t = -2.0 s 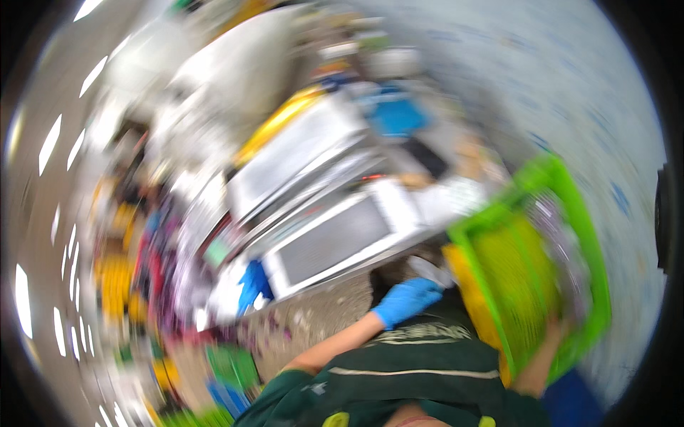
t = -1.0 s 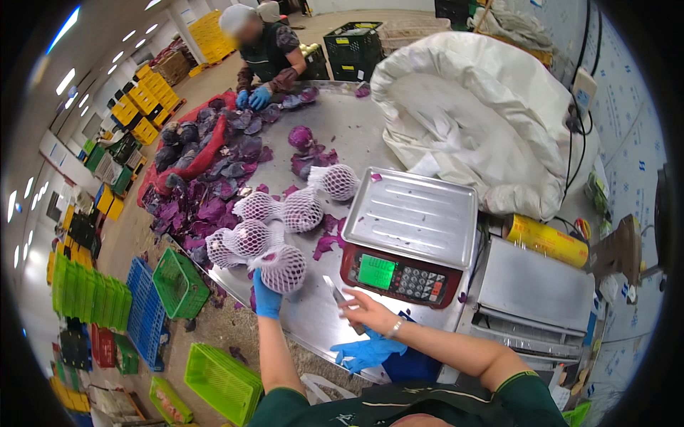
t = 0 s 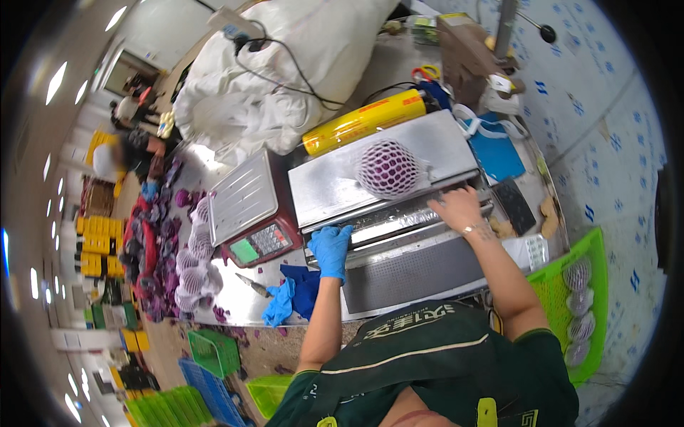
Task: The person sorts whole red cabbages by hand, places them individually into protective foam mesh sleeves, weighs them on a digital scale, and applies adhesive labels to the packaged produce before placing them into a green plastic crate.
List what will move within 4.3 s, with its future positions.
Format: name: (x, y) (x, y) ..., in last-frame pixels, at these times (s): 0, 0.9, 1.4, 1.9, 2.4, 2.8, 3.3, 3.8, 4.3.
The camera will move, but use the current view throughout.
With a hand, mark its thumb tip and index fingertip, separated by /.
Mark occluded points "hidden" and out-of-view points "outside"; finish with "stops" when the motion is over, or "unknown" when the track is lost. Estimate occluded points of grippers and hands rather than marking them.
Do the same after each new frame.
red cabbage in white foam net: (388, 169) (388, 169) (382, 188) (402, 272) (404, 321) (469, 365) (553, 283) hidden hidden
clear plastic cling film: (390, 222) (391, 257) (384, 200) (413, 253) (417, 197) (417, 197) (417, 197) (417, 197) hidden
left hand: (345, 226)/(336, 240) (349, 248)/(351, 234) (377, 201)/(354, 170) (370, 288)/(376, 287) (387, 325)/(388, 314) (506, 328)/(520, 320) (507, 298)/(510, 287) (243, 287)/(217, 286) (212, 285)/(192, 263)
right hand: (436, 203)/(449, 205) (473, 210)/(459, 213) (404, 207)/(407, 171) (447, 260)/(441, 246) (402, 331)/(399, 323) (497, 347)/(485, 326) (563, 295)/(566, 291) (569, 257)/(581, 257) (348, 210)/(347, 175)

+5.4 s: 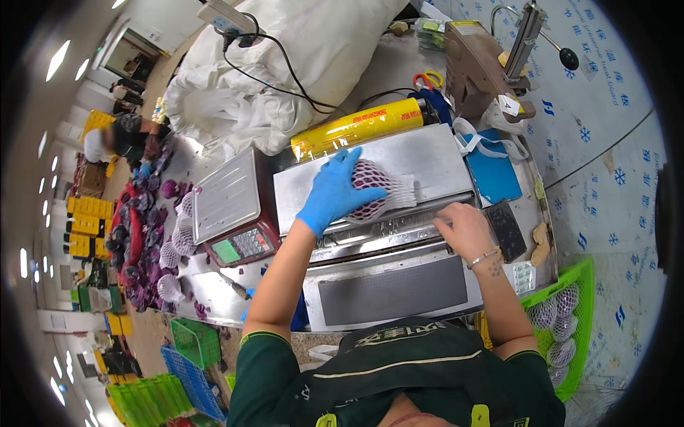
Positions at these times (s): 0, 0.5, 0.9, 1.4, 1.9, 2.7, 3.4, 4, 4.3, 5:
red cabbage in white foam net: (366, 190) (366, 179) (362, 176) (376, 304) (375, 341) (490, 358) hidden hidden hidden (542, 344)
red cabbage in white foam net: (170, 288) (170, 288) (170, 288) (170, 288) (170, 288) (170, 288) (170, 288) (176, 293) (180, 275) (368, 188)
clear plastic cling film: (385, 232) (380, 249) (366, 185) (393, 263) (368, 240) stops
left hand: (373, 186)/(357, 149) (316, 265)/(316, 272) (367, 208)/(336, 158) (357, 301)/(352, 277) (311, 339)/(318, 346) (507, 321)/(510, 313) (360, 300)/(362, 289) (169, 289)/(171, 289) (174, 283)/(175, 274) (326, 186)/(320, 170)
right hand: (434, 220)/(442, 216) (445, 233)/(439, 238) (378, 205)/(373, 152) (393, 288)/(396, 278) (422, 337)/(415, 336) (515, 369)/(511, 344) (552, 321)/(558, 323) (482, 192)/(504, 177) (304, 222)/(306, 202) (403, 210)/(417, 196)

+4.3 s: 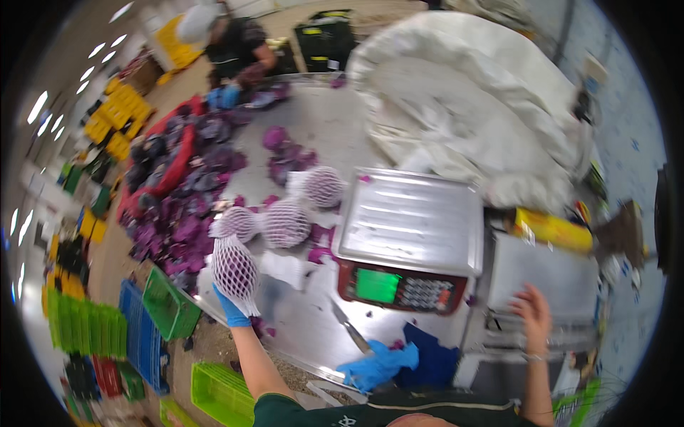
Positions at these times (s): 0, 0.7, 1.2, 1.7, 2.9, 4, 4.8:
red cabbage in white foam net: (235, 271) (558, 290) (559, 288) (563, 284) (451, 408) outside hidden
red cabbage in white foam net: (285, 223) (285, 223) (285, 223) (285, 223) (285, 223) hidden (270, 230)
clear plastic cling film: (558, 336) (558, 336) (545, 344) (545, 286) (524, 302) hidden hidden
left hand: (222, 279)/(226, 265) (551, 280)/(549, 263) (498, 364)/(490, 370) (551, 309)/(558, 256) (454, 400)/(454, 398) outside/(545, 422) (278, 221)/(259, 213)
right hand: (523, 307)/(527, 286) (567, 315)/(571, 306) (576, 349)/(572, 347) (560, 312)/(575, 269) (455, 407)/(451, 401) outside (586, 306)/(597, 292)

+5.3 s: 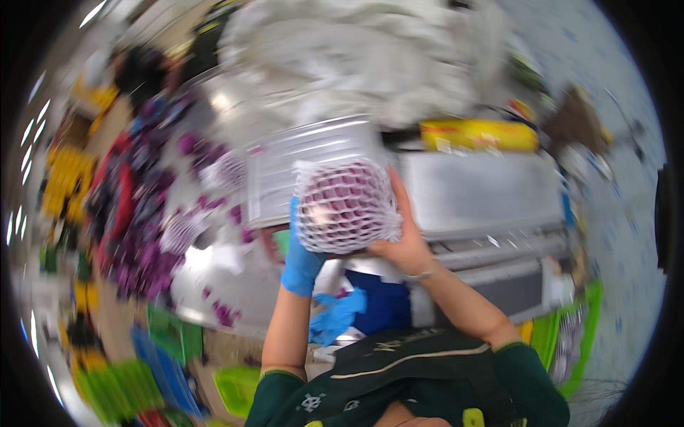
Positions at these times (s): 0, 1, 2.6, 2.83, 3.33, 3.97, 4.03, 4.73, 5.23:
red cabbage in white foam net: (344, 206) (506, 196) (499, 188) (491, 195) (504, 200) (492, 294) (486, 304) (449, 364) (542, 368)
clear plastic cling film: hidden (475, 250) (466, 185) (456, 190) (483, 201) (486, 267) (483, 275) hidden hidden
left hand: (324, 214)/(324, 193) (451, 269)/(447, 279) (481, 149)/(464, 149) (465, 136)/(451, 120) (510, 235)/(484, 184) (470, 316)/(464, 296) (456, 329)/(453, 315) (507, 344)/(507, 330) (580, 340)/(580, 334)
right hand: (379, 237)/(400, 170) (545, 247)/(538, 250) (524, 164)/(503, 184) (516, 171)/(501, 191) (518, 175)/(502, 206) (530, 295)/(525, 274) (524, 303)/(518, 289) (438, 349)/(432, 335) (558, 375)/(551, 360)

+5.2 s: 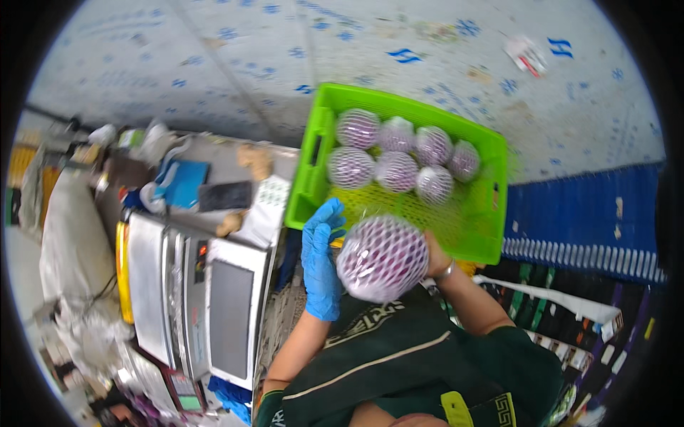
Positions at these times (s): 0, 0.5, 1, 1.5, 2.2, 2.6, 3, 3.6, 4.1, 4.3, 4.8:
red cabbage in white foam net: (383, 258) (469, 210) (338, 204) hidden hidden hidden hidden hidden hidden hidden (342, 206)
red cabbage in white foam net: outside outside outside outside outside (179, 413) (130, 298) (154, 301) (157, 302) (142, 291) (228, 312)
clear plastic cling film: hidden hidden hidden hidden hidden hidden (161, 335) (179, 312) (145, 317) (134, 305) (192, 319)
left hand: (326, 229)/(332, 209) (335, 247)/(339, 239) (312, 285)/(316, 276) (268, 361)/(267, 350) outside outside/(173, 420) (128, 328)/(118, 313) (178, 344)/(182, 353) (173, 324)/(136, 322) (144, 309)/(122, 305) (194, 336)/(216, 326)
right hand: (419, 231)/(390, 231) (489, 216)/(467, 206) (358, 185)/(360, 190) (364, 182)/(377, 155) (229, 236)/(219, 218) (172, 369)/(159, 348) (144, 308)/(112, 299) (178, 269)/(188, 258) (164, 308)/(136, 305) (145, 309)/(127, 284) (206, 303)/(221, 298)

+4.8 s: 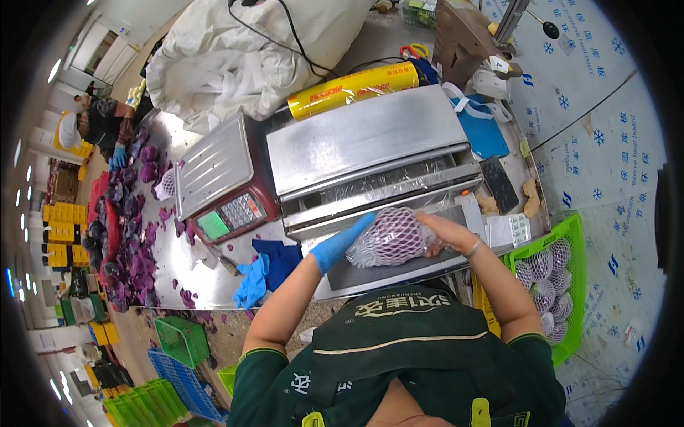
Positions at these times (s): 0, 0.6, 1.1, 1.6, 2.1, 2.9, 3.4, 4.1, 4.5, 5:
red cabbage in white foam net: (393, 237) (380, 308) (442, 326) (509, 309) hidden hidden hidden hidden hidden hidden
red cabbage in white foam net: (169, 183) (169, 183) (169, 183) (169, 183) (169, 183) (187, 186) (376, 145) (375, 141) (366, 122) (393, 232)
clear plastic cling film: (393, 213) (383, 186) (383, 186) (383, 186) (383, 186) (383, 186) (383, 186) (385, 171) (368, 130) (398, 209)
left hand: (366, 221)/(382, 236) (359, 308)/(361, 301) (474, 273)/(479, 272) (477, 297)/(480, 286) (175, 210)/(148, 194) (168, 194)/(177, 179) (350, 158)/(344, 154) (322, 188)/(321, 180) (365, 138)/(343, 117) (370, 223)/(385, 242)
right hand: (419, 221)/(413, 226) (379, 314)/(377, 311) (507, 340)/(489, 298) (522, 307)/(514, 308) (538, 255)/(548, 256) (255, 221)/(262, 172) (380, 147)/(388, 120) (452, 149)/(434, 150) (373, 132)/(379, 109) (415, 214)/(410, 224)

